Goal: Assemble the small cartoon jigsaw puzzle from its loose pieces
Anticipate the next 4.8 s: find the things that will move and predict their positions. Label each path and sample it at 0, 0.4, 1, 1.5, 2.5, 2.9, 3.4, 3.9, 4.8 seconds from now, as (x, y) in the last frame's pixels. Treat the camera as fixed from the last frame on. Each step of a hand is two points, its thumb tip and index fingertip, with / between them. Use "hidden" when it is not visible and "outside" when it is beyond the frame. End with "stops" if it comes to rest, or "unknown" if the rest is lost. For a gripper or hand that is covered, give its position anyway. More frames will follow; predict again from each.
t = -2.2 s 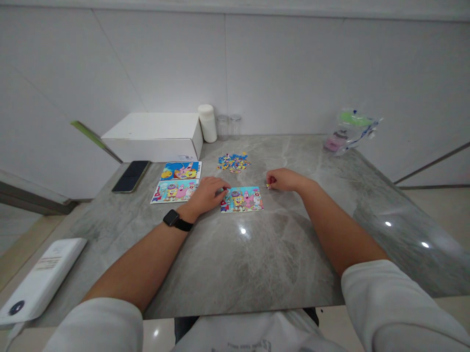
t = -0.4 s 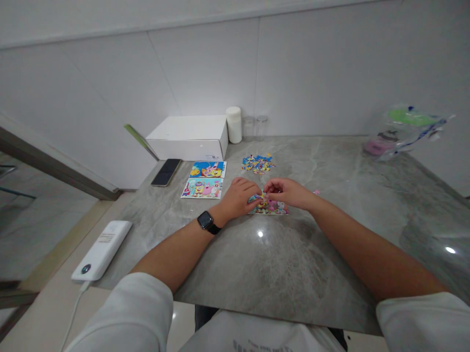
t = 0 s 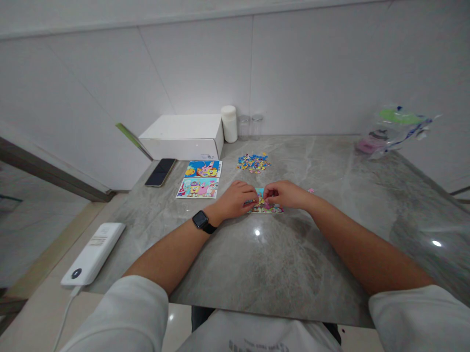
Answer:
pink puzzle piece: (311, 190) (311, 190) (311, 190) (311, 190) (305, 188) (276, 183) (257, 188) stops
left hand: (256, 203)/(257, 203) (257, 208)/(259, 208) (257, 207)/(261, 208) (257, 210)/(263, 208) (253, 201)/(257, 198) (255, 198)/(256, 195) (255, 191)/(252, 194) stops
right hand: (268, 202)/(266, 202) (266, 205)/(264, 205) (266, 204)/(264, 205) (265, 204)/(264, 206) (306, 194)/(307, 192) (274, 189)/(275, 183) (257, 192)/(258, 186) (259, 191)/(258, 185) (258, 194)/(259, 191)

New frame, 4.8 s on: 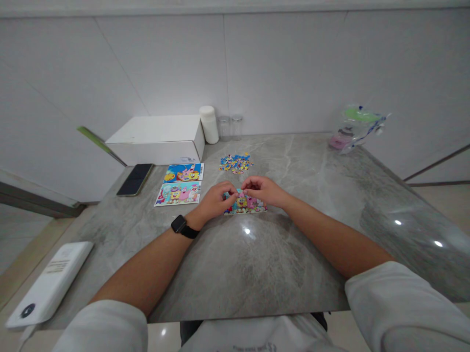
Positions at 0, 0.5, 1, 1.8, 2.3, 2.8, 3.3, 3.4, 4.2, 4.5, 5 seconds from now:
pink puzzle piece: (240, 191) (241, 192) (241, 190) (257, 195) (255, 192) (256, 191) (255, 196) (254, 198) (253, 203) stops
left hand: (238, 195)/(236, 199) (241, 199)/(238, 203) (241, 199)/(240, 203) (241, 203)/(242, 205) (244, 206)/(244, 207) (244, 208)/(246, 209) (248, 215)/(251, 213) (249, 216)/(253, 214) stops
right hand: (241, 195)/(242, 191) (241, 196)/(242, 192) (241, 194)/(241, 190) (261, 199)/(256, 199) (258, 194)/(253, 194) (258, 195)/(253, 192) (258, 197)/(254, 197) (258, 199)/(254, 198) (258, 202)/(254, 203) stops

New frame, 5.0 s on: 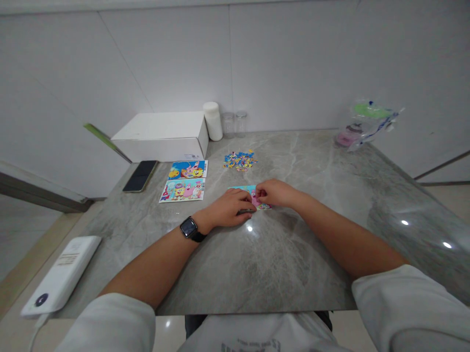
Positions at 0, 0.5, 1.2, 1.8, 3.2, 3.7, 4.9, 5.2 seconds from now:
small cartoon jigsaw puzzle: (250, 198) (250, 198) (248, 198) (267, 197) (308, 176) (307, 176) (312, 176) (312, 176)
left hand: (251, 216)/(257, 213) (246, 201)/(248, 195) (230, 209)/(234, 198) (250, 210)/(252, 198) (297, 183)/(295, 169) (298, 183)/(295, 167) (206, 177)/(210, 168) (235, 167)/(234, 154)
right hand: (261, 200)/(259, 200) (267, 181)/(265, 182) (269, 206)/(262, 196) (287, 203)/(279, 196) (326, 177)/(319, 174) (326, 175)/(317, 171) (246, 166)/(245, 159) (244, 160)/(244, 153)

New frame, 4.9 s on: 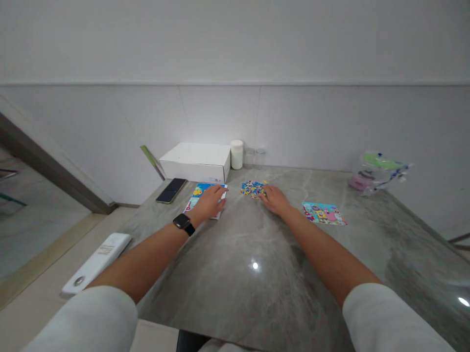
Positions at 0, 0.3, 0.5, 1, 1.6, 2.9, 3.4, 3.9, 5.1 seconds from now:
pile of loose blue and yellow puzzle pieces: (253, 189) (253, 189) (256, 189) (258, 200) (260, 208) stops
light turquoise cartoon picture card: (201, 207) (201, 207) (201, 207) (201, 207) (201, 207) (201, 207) hidden hidden (210, 195)
dark blue cartoon picture card: (208, 190) (208, 190) (208, 190) (208, 190) (208, 190) (208, 190) (208, 191) (209, 190) (205, 219)
left hand: (224, 200)/(228, 192) (250, 194)/(250, 183) (258, 197)/(253, 182) (260, 208)/(257, 194) (255, 193)/(256, 186) (218, 214)/(215, 204) unknown
right hand: (259, 195)/(260, 188) (258, 189)/(259, 183) (258, 187)/(259, 182) (259, 204)/(255, 195) (271, 202)/(268, 198) (269, 203)/(267, 198) (222, 200)/(222, 193) (218, 198)/(219, 196) (212, 236)/(208, 232)

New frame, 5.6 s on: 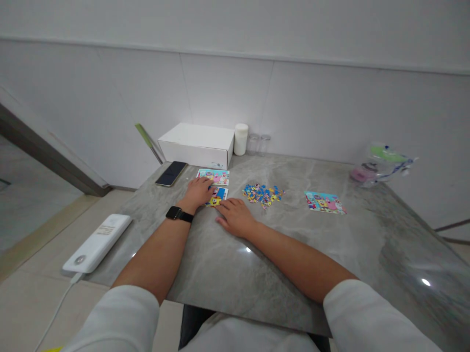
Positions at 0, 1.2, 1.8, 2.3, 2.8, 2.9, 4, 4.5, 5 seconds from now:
left hand: (214, 188)/(214, 182) (215, 187)/(213, 181) (231, 166)/(232, 162) (262, 219)/(266, 212) (262, 220)/(267, 214) (262, 219)/(266, 214) (253, 209)/(257, 200) (252, 209)/(256, 200) (250, 206)/(251, 196)
right hand: (216, 221)/(215, 209) (215, 220)/(216, 206) (269, 172)/(263, 167) (276, 207)/(267, 206) (270, 212)/(265, 211) (270, 212)/(265, 210) (273, 207)/(267, 203) stops

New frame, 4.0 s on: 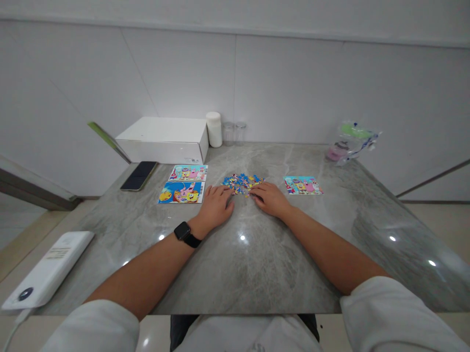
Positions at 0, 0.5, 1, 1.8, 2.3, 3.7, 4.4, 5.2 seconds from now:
blue puzzle piece: hidden hidden hidden hidden hidden (226, 179) (236, 197) (238, 196)
left hand: (232, 202)/(235, 192) (232, 202)/(234, 192) (229, 199)/(229, 189) (233, 203)/(236, 196) (232, 202)/(235, 193) (226, 179)/(227, 179) (237, 195)/(234, 189) (237, 195)/(234, 199)
right hand: (253, 197)/(247, 194) (253, 198)/(246, 197) (253, 197)/(247, 195) (255, 196)/(249, 193) (246, 204)/(241, 194) (244, 202)/(239, 189) (241, 199)/(235, 198) (240, 199)/(238, 195)

